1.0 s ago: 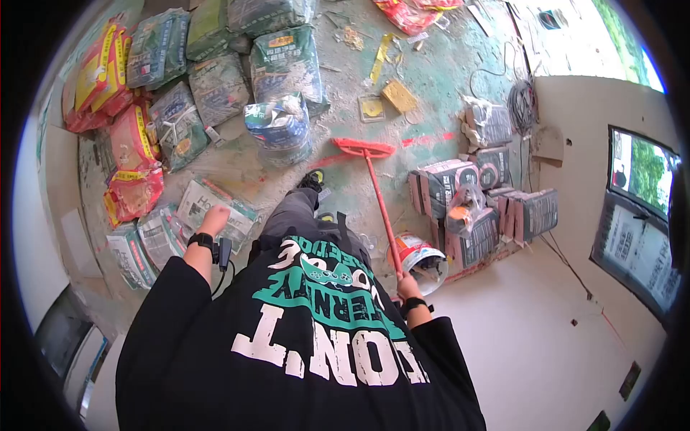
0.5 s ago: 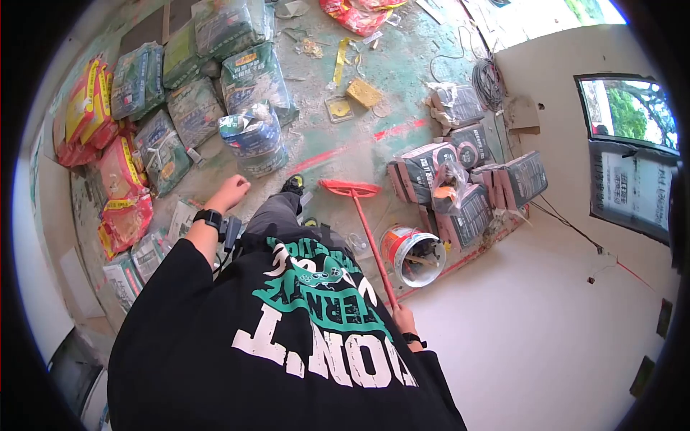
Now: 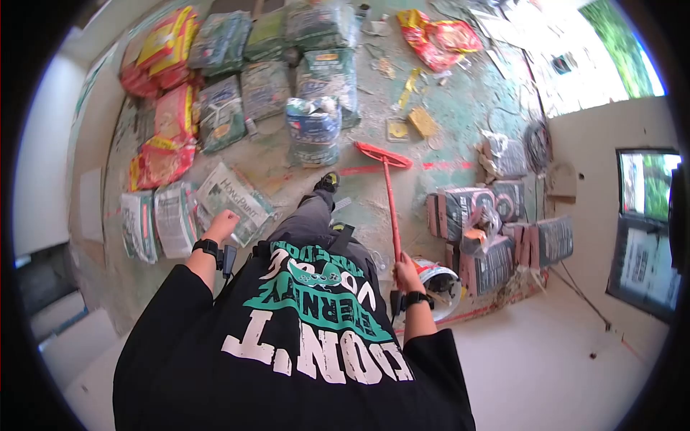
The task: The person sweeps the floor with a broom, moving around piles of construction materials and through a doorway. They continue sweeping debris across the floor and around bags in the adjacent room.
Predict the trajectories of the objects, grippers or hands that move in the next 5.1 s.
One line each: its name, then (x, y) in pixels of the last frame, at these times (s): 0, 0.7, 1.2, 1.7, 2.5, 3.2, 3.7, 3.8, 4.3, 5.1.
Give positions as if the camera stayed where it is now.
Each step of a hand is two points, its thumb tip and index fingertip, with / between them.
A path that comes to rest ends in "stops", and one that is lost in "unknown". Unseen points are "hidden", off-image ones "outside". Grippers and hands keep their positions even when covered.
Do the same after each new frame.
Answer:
red broom: (390, 196) (385, 221) (389, 226) (386, 230) (341, 218) (227, 218) (284, 245) (291, 246) (360, 243) (348, 283)
left hand: (238, 217)/(235, 219) (228, 253)/(226, 255) (271, 280)/(267, 266) (265, 238)/(263, 239) (209, 289)/(207, 292) (203, 325)/(202, 324) (198, 303)/(198, 304) (195, 294)/(196, 294) (197, 297)/(197, 296) (193, 280)/(192, 277)
right hand: (397, 263)/(398, 252) (406, 301)/(409, 287) (373, 328)/(378, 325) (348, 314)/(351, 317) (371, 308)/(381, 310) (287, 261)/(304, 264) (338, 303)/(353, 301) (343, 307)/(358, 308) (368, 299)/(377, 307) (348, 344)/(352, 341)

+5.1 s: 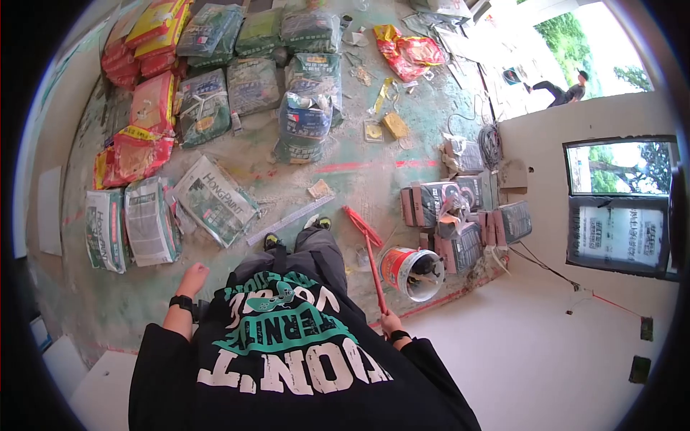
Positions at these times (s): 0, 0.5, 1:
red broom: (372, 256) (372, 209) (321, 210)
left hand: (207, 269)/(204, 268) (205, 272)/(202, 272) (193, 285)/(193, 286)
right hand: (382, 314)/(383, 312) (375, 261)/(376, 258) (345, 259)/(341, 247)

